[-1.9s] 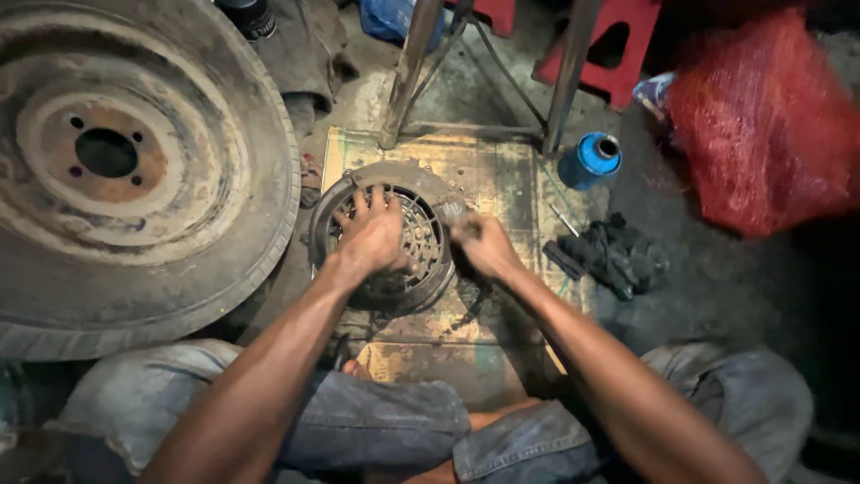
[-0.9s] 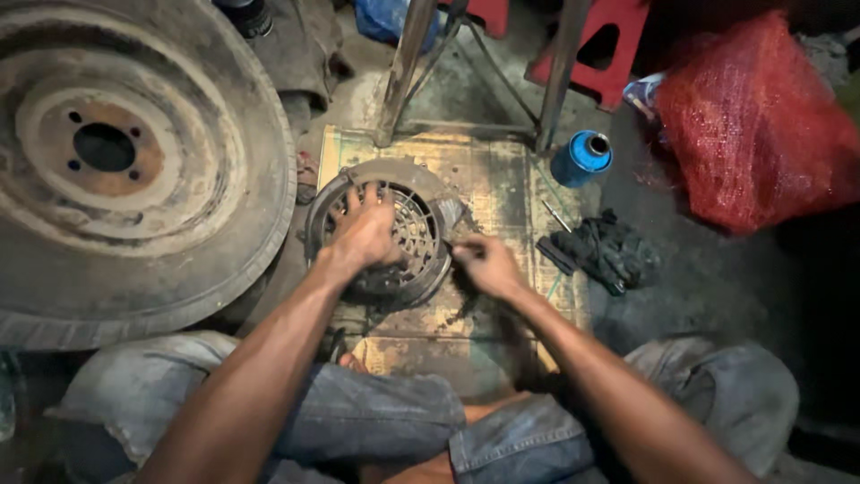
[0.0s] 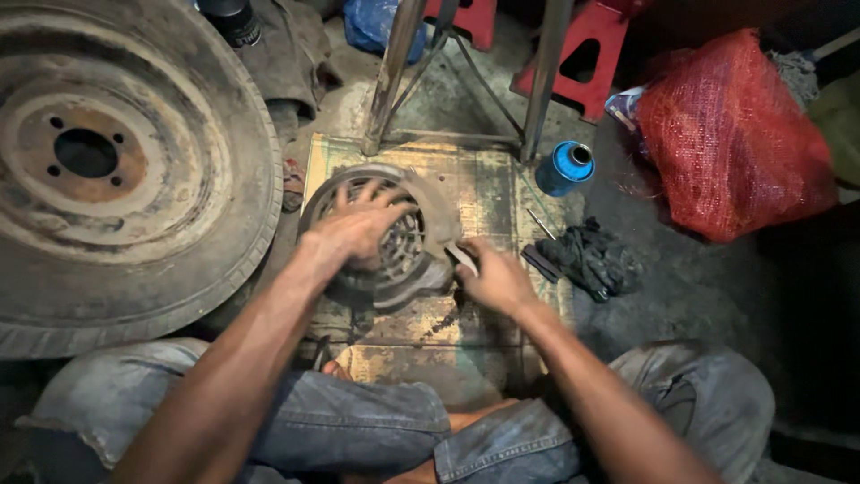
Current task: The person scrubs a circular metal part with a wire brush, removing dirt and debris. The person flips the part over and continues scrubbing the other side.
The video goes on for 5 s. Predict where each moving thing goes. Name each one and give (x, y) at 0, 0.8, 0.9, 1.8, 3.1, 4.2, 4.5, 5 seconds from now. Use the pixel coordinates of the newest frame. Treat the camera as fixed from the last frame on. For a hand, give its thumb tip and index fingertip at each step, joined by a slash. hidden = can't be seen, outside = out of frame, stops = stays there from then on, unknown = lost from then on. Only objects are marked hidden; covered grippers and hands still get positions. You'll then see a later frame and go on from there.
flat metal scraper blade: (462, 259) (436, 279) (441, 272) (458, 284) (488, 294) (472, 294) (476, 293) (460, 288)
left hand: (367, 266)/(415, 204) (414, 268)/(404, 202) (413, 267)/(406, 201) (410, 270)/(402, 201) (417, 266)/(407, 199) stops
right hand: (459, 267)/(463, 240) (441, 289)/(440, 276) (445, 284)/(444, 276) (462, 291)/(459, 282) (475, 285)/(476, 291) (470, 300)/(453, 280) (475, 300)/(460, 285) (458, 296)/(447, 280)

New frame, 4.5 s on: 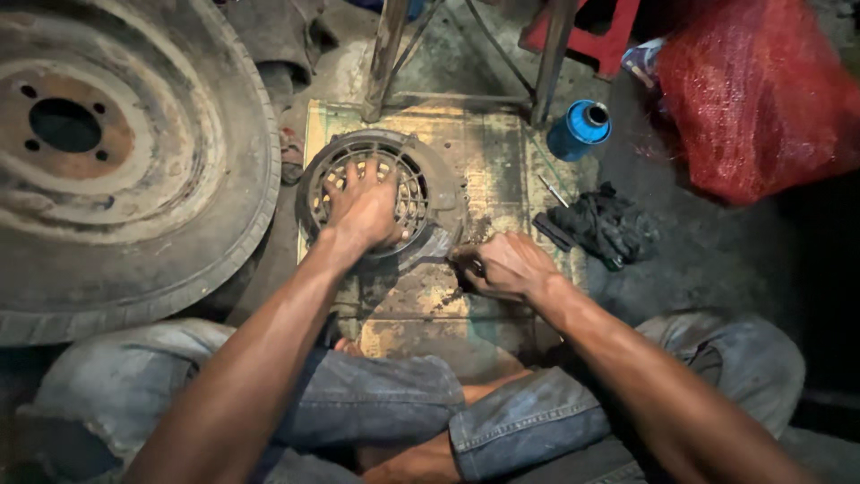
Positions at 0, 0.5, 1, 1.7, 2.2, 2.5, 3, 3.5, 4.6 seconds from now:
flat metal scraper blade: (470, 265) (454, 260) (451, 262) (439, 263) (458, 251) (457, 257) (467, 234) (451, 224) (440, 242)
right hand: (469, 272)/(454, 257) (452, 268)/(440, 252) (449, 272)/(440, 265) (438, 266)/(432, 257) (455, 251)/(455, 250) (453, 258)/(451, 254) (454, 240)/(466, 220) (459, 226)/(454, 225) (445, 253)/(443, 236)

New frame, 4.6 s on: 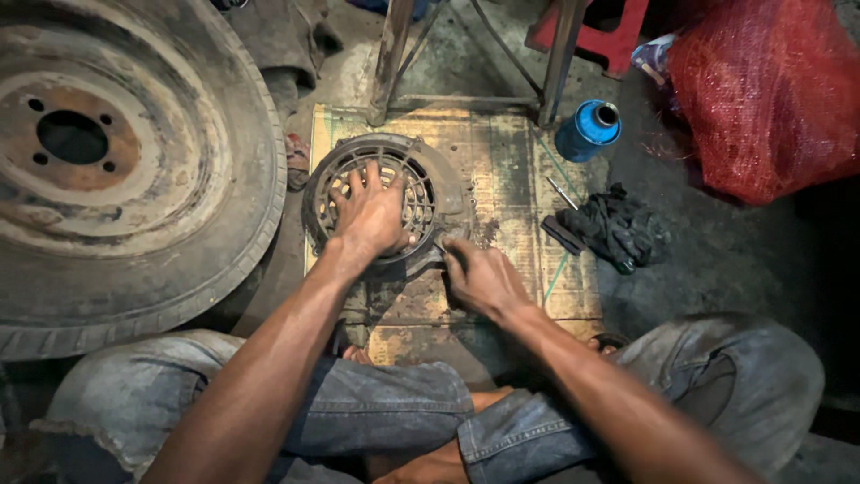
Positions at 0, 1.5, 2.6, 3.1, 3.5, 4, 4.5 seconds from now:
flat metal scraper blade: (446, 249) (448, 236) (450, 217) (451, 229) (454, 215) (455, 214) (458, 209)
right hand: (451, 259)/(449, 242) (449, 244)/(447, 225) (449, 217)/(446, 209) (444, 235)/(445, 224) (445, 218)/(444, 207) (449, 218)/(445, 204) (452, 239)/(451, 197)

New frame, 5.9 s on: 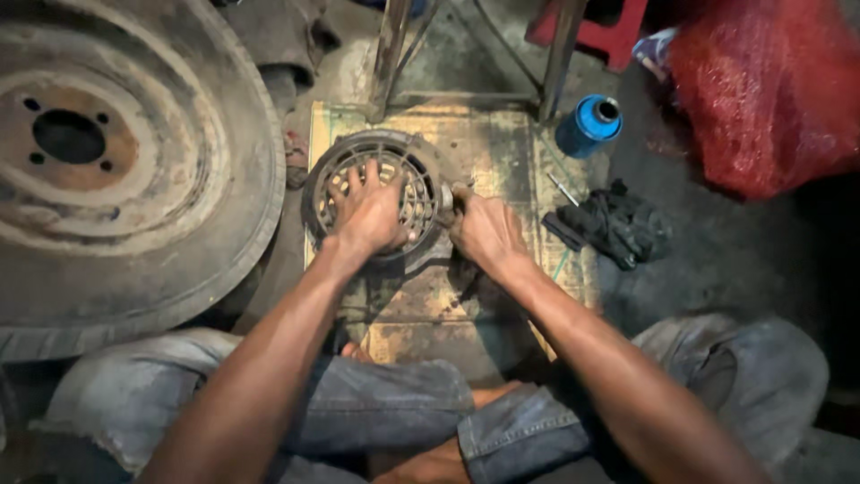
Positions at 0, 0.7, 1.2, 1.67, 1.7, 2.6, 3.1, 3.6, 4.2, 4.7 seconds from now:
flat metal scraper blade: (454, 204) (462, 220) (453, 229) (470, 226) (470, 224) (454, 230) (452, 233) (441, 225) (467, 229) (471, 216)
right hand: (455, 214)/(455, 200) (472, 233)/(469, 217) (459, 238)/(459, 222) (466, 227)/(466, 218) (467, 228)/(469, 217) (460, 243)/(452, 223) (465, 250)/(470, 248) (459, 240)/(463, 240) (465, 221)/(444, 224) (462, 216)/(461, 214)

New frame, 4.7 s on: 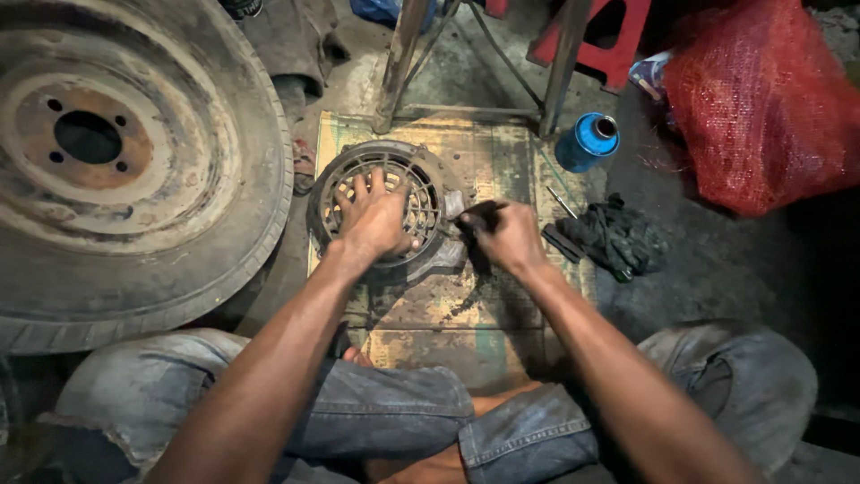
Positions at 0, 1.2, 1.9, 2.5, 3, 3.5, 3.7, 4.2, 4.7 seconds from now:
flat metal scraper blade: (477, 223) (486, 201) (481, 225) (466, 237) (479, 220) (476, 209) (482, 203) (490, 225) (475, 234)
right hand: (468, 223)/(467, 221) (463, 216)/(467, 212) (462, 227)/(465, 228) (456, 229)/(464, 240) (477, 229)/(483, 238) (464, 221)/(471, 223) (471, 222)/(487, 233) (477, 234)/(473, 225) (476, 240)/(476, 237)

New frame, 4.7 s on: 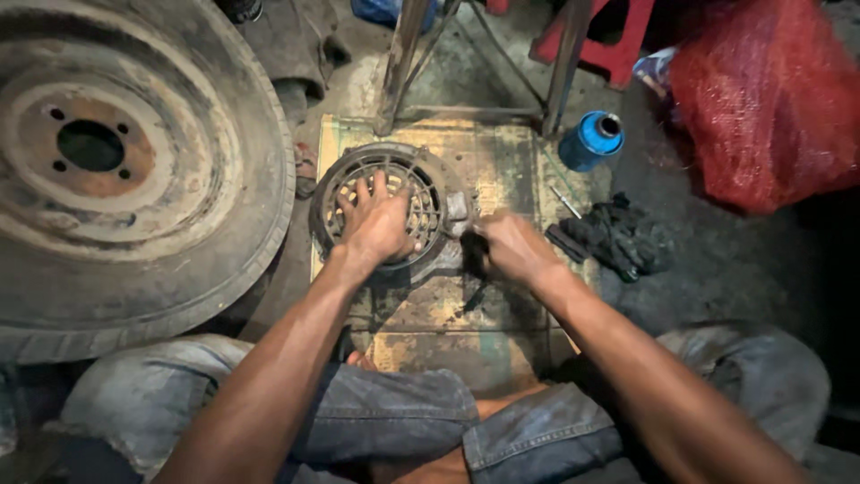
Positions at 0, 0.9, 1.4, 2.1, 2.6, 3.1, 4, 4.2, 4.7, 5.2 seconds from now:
flat metal scraper blade: (476, 237) (482, 207) (479, 195) (432, 205) (464, 175) (449, 181) (471, 216) (508, 191) (509, 246) (507, 223)
right hand: (476, 243)/(476, 240) (468, 231)/(479, 221) (463, 223)/(462, 216) (451, 236)/(448, 224) (454, 211)/(453, 219) (456, 219)/(457, 213) (474, 228)/(471, 221) (485, 212)/(493, 208) (484, 252)/(486, 244) (487, 247)/(499, 243)

